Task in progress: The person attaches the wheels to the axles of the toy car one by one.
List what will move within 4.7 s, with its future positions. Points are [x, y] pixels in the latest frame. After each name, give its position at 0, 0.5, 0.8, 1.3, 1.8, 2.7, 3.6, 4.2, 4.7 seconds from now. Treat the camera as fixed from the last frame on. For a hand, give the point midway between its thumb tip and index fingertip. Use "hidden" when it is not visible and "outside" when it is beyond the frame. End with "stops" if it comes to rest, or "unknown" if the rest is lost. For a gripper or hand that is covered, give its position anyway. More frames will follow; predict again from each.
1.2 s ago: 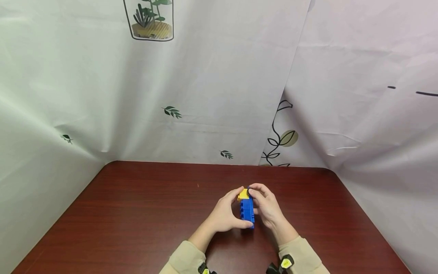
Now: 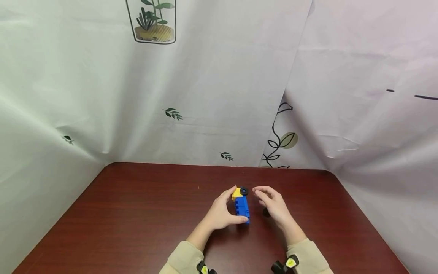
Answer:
black toy wheel: [266, 212] [266, 212] [266, 212] [266, 212] [267, 210] [266, 205] [264, 201] [261, 199] [258, 197]
right hand: [253, 192] [257, 198] [259, 200] [261, 209] [262, 213] [261, 207] [259, 203] stops

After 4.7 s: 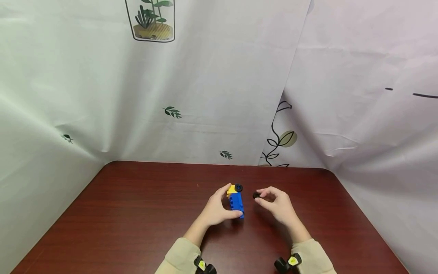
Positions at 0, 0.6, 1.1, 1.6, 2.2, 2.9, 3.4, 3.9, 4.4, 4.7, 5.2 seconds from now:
blue and yellow toy car: [236, 200] [236, 199] [236, 200] [236, 199] [236, 199] [237, 198] [238, 198] [238, 198] [237, 198] [236, 196] [234, 191]
black toy wheel: [257, 196] [253, 196] [248, 198] [244, 202] [243, 203] [243, 203] [244, 202] [244, 203] [242, 204] [242, 202] [239, 195]
black toy wheel: [238, 188] [238, 187] [238, 187] [238, 187] [239, 188] [239, 185] [240, 184] [241, 185] [240, 185] [237, 183] [233, 181]
left hand: [233, 199] [233, 199] [234, 198] [233, 198] [234, 199] [235, 197] [236, 196] [237, 196] [236, 197] [234, 195] [229, 192]
right hand: [256, 201] [252, 201] [246, 202] [241, 204] [239, 204] [238, 199] stops

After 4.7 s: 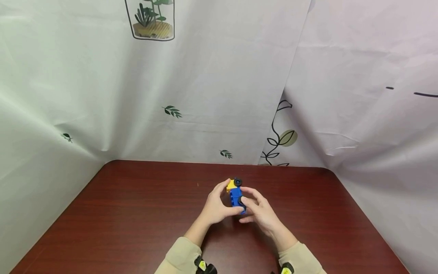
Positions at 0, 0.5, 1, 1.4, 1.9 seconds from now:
black toy wheel: [242, 201] [238, 194] [238, 191] [245, 186] hidden
left hand: [234, 194] [229, 191] stops
right hand: [239, 196] [239, 199] [237, 205] [244, 199] unknown

